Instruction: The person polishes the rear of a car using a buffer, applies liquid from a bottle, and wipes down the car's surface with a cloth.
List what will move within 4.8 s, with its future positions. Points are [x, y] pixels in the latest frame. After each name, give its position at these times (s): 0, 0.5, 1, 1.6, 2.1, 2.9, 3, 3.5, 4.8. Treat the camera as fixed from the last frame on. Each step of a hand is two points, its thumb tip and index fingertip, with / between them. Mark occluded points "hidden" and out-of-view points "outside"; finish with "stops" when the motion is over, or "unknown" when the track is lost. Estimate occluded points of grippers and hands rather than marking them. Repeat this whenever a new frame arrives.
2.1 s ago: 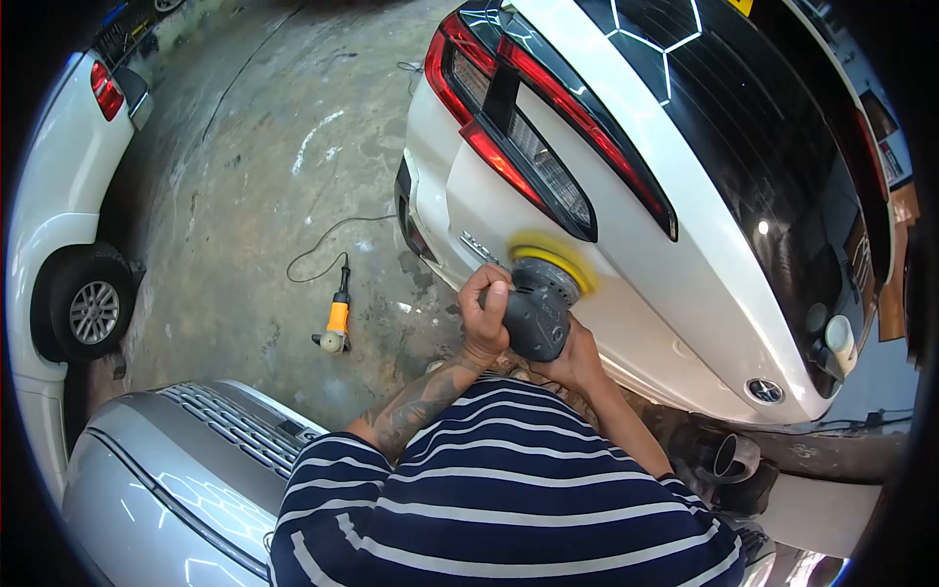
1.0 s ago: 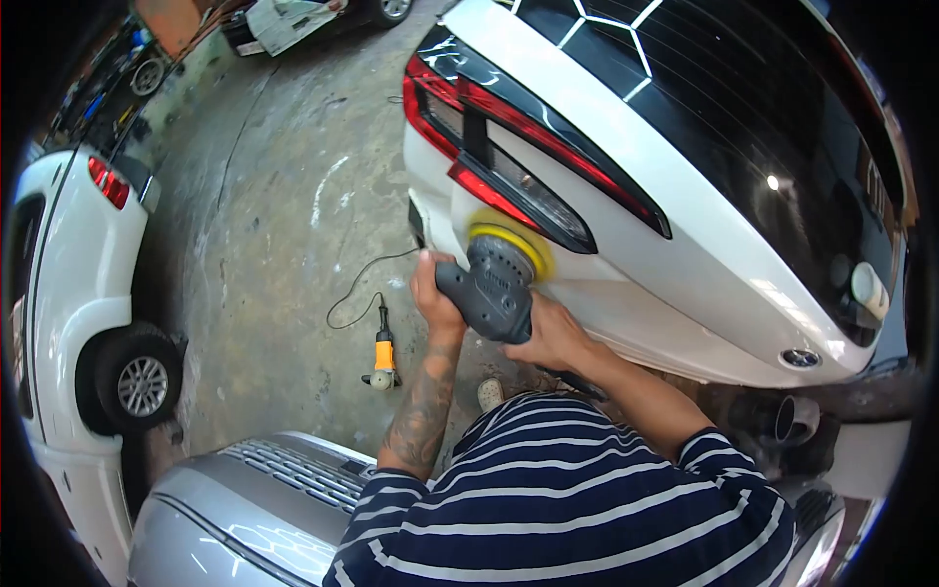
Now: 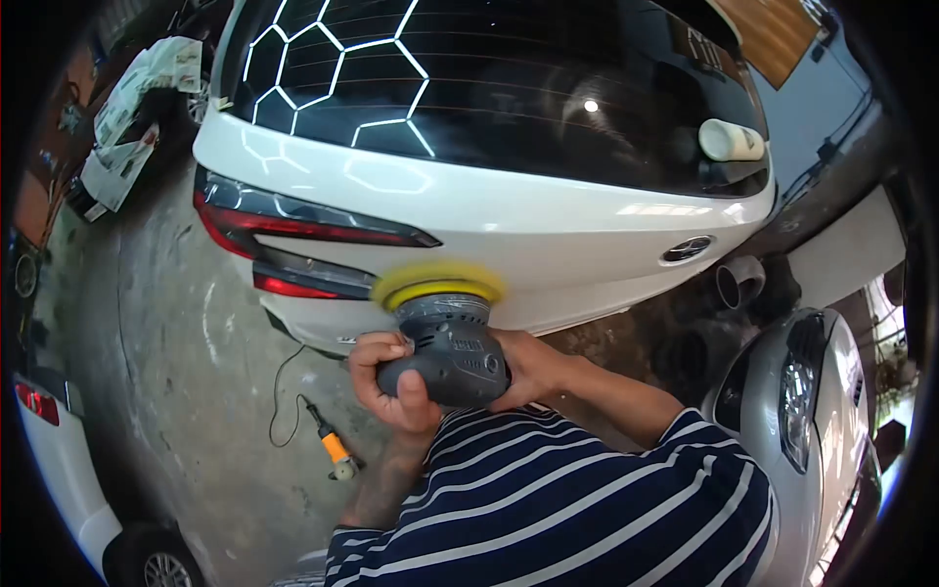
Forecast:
dark gray buffer with yellow pad: [445, 345] [532, 299] [567, 299] [664, 293] [730, 258] [748, 270] [739, 268] [648, 290] hidden
left hand: [403, 376]/[399, 353] [591, 364]/[604, 325] [644, 315]/[639, 283] [730, 290]/[731, 270] [789, 268]/[792, 250] [799, 275]/[798, 252] [798, 277]/[798, 253] [660, 327]/[663, 316] [240, 508]/[245, 500]
right hand: [490, 405]/[472, 348] [545, 401]/[525, 326] [594, 410]/[570, 349] [659, 360]/[659, 335] [698, 332]/[695, 318] [705, 346]/[700, 329] [688, 350]/[681, 334] [654, 378]/[647, 357] [317, 427]/[278, 402]

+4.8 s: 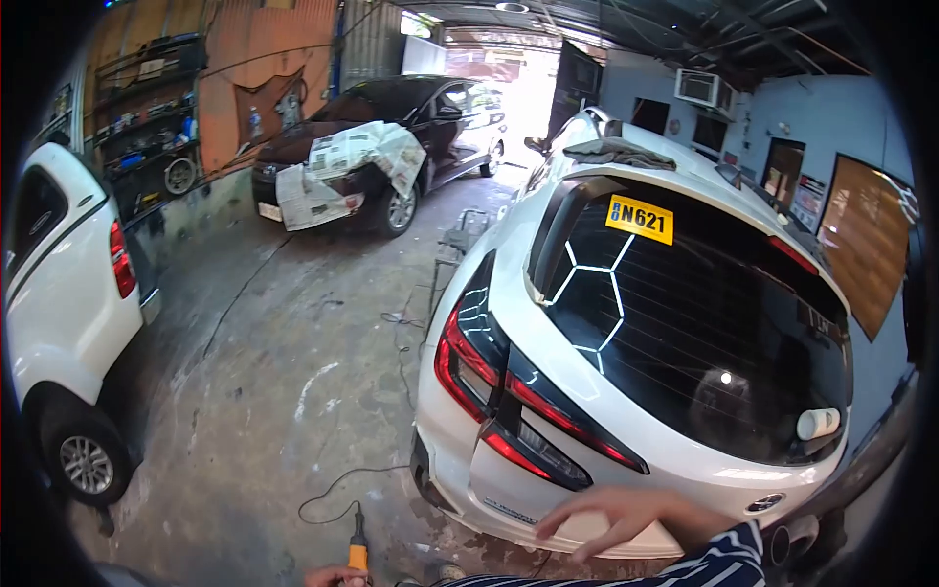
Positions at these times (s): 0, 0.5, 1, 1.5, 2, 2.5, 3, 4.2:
dark gray buffer with yellow pad: hidden [248, 533] [266, 493] [262, 472] [243, 521] [247, 476] [256, 456] [223, 267]
gray microfiber cloth: [616, 153] [616, 153] [597, 152] [619, 196] [396, 474] [362, 472] [756, 86] hidden
left hand: [367, 579]/[371, 574] [345, 526]/[350, 521] [353, 481]/[358, 476] [352, 486]/[358, 480] [318, 498]/[367, 483] [332, 502]/[333, 421] [349, 461]/[366, 408] [265, 269]/[276, 264]
right hand: [576, 555]/[541, 535] [615, 167]/[623, 138] [598, 154]/[610, 146] [637, 159]/[607, 167] [426, 447]/[390, 443] [350, 478]/[357, 462] [714, 102]/[729, 75] [450, 123]/[461, 114]

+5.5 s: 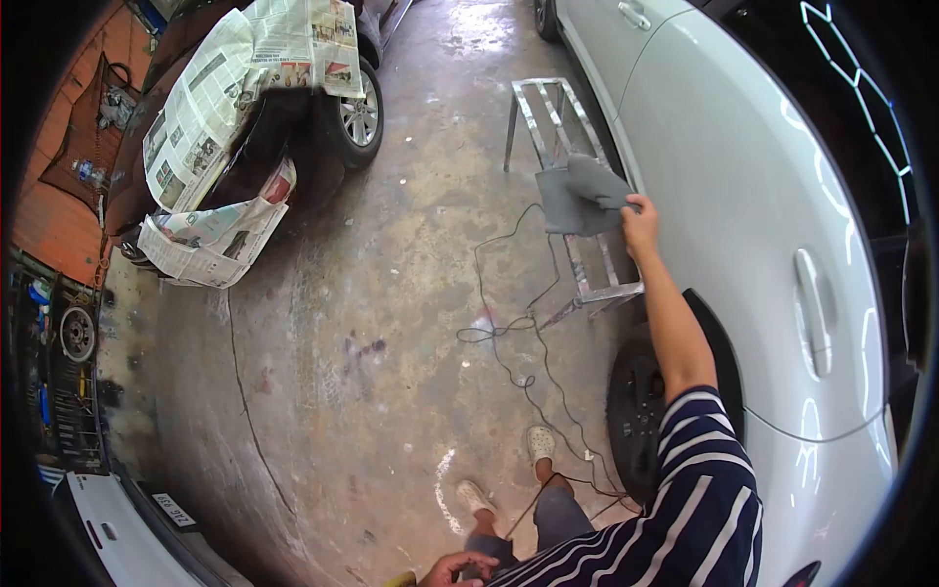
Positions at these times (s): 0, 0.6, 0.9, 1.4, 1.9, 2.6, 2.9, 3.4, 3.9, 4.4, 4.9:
dark gray buffer with yellow pad: [403, 581] outside outside hidden hidden hidden hidden hidden hidden hidden hidden
left hand: [480, 580]/[497, 560] outside outside unknown

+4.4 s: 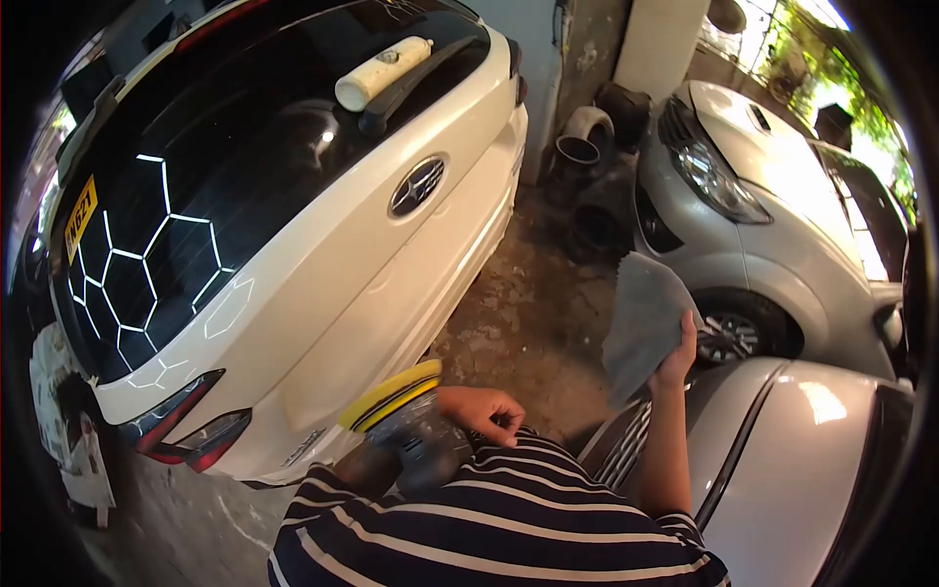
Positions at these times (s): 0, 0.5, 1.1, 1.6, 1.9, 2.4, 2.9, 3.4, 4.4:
dark gray buffer with yellow pad: [411, 429] [442, 318] [487, 270] [545, 233] [538, 215] [551, 236] [547, 257] [569, 247] [581, 217]
gray microfiber cloth: [646, 323] [503, 89] [504, 46] [501, 38] [509, 52] [509, 39] [497, 94] [517, 70] [510, 71]
left hand: [512, 449]/[503, 441] [535, 310]/[528, 311] [549, 244]/[543, 250] [574, 206]/[569, 212] [568, 192]/[563, 198] [569, 198]/[566, 205] [572, 216]/[567, 222] [582, 214]/[577, 220] [592, 199]/[585, 204]
right hand: [691, 313]/[661, 294] [481, 99]/[494, 66] [489, 30]/[489, 26] [494, 32]/[490, 27] [515, 66]/[500, 40] [503, 55]/[494, 37] [502, 122]/[478, 81] [513, 55]/[505, 47] [503, 47]/[496, 41]

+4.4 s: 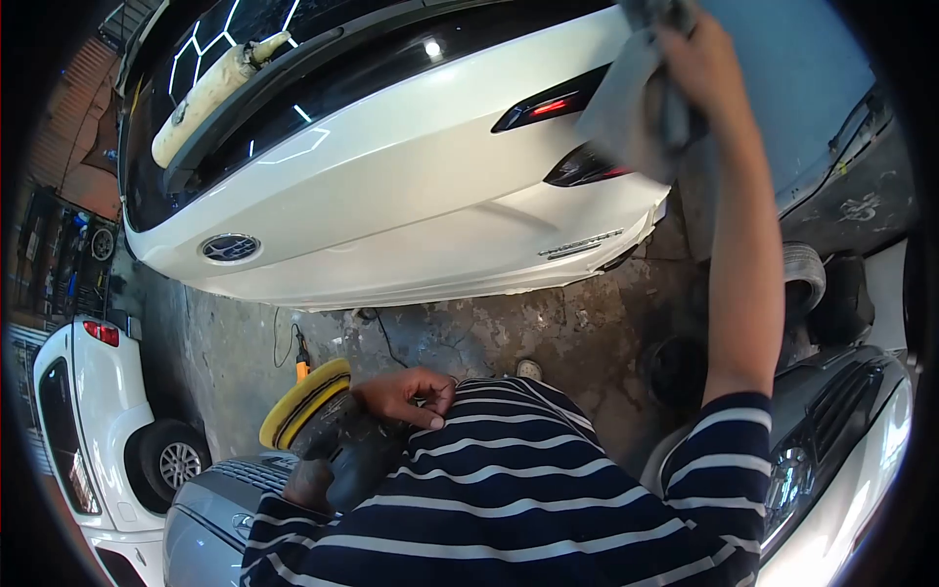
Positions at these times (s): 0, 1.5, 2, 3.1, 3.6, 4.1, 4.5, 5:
dark gray buffer with yellow pad: [335, 429] [344, 383] [343, 391] [330, 403] [334, 391] stops
gray microfiber cloth: [643, 95] [571, 211] [586, 212] [659, 162] [666, 159] [667, 156] [669, 161] [653, 159]
left hand: [443, 430]/[435, 420] [454, 405]/[445, 390] [453, 415]/[443, 402] [435, 416]/[432, 406] [444, 406]/[438, 395] stops
right hand: [650, 35]/[653, 17] [532, 222]/[573, 174] [562, 217]/[594, 167] [665, 106]/[708, 101] [664, 100]/[701, 89] [666, 111]/[693, 104] [664, 112]/[695, 94] [643, 124]/[692, 102]

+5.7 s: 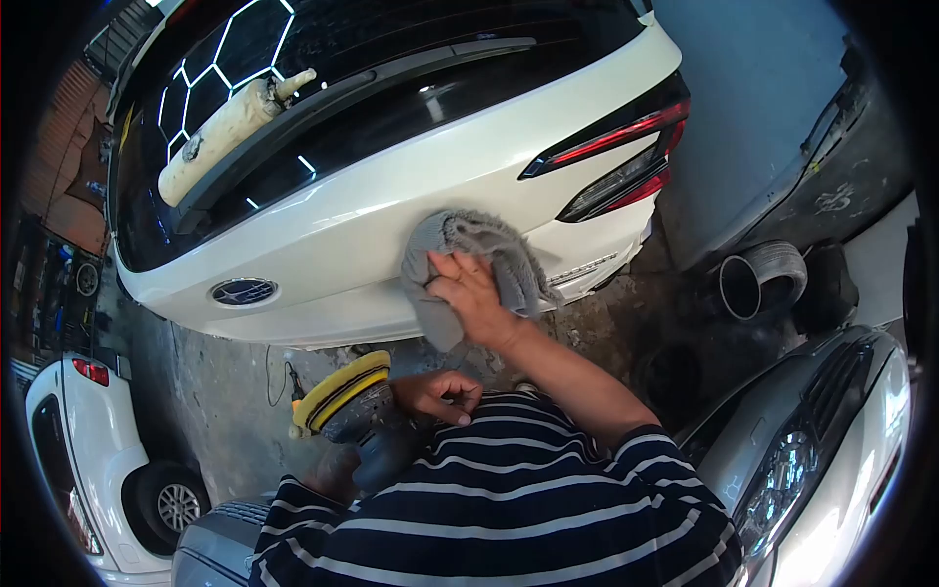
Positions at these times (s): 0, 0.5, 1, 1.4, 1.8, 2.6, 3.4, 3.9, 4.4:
dark gray buffer with yellow pad: [364, 418] [301, 443] [221, 444] [221, 417] [213, 421] hidden [173, 443] [174, 414] [166, 413]
gray microfiber cloth: [472, 267] [471, 248] [310, 309] [273, 333] [236, 290] [110, 266] [106, 307] [112, 295] [168, 314]
left hand: [468, 425]/[458, 416] [369, 437]/[369, 434] [265, 450]/[269, 446] [265, 437]/[268, 431] [251, 428]/[255, 424] unknown
right hand: [448, 289]/[439, 268] [435, 255]/[444, 229] [305, 329]/[287, 317] [271, 346]/[259, 330] [245, 301]/[224, 258] [113, 293]/[106, 275] [122, 325]/[104, 297] [116, 326]/[104, 293] [184, 321]/[159, 304]

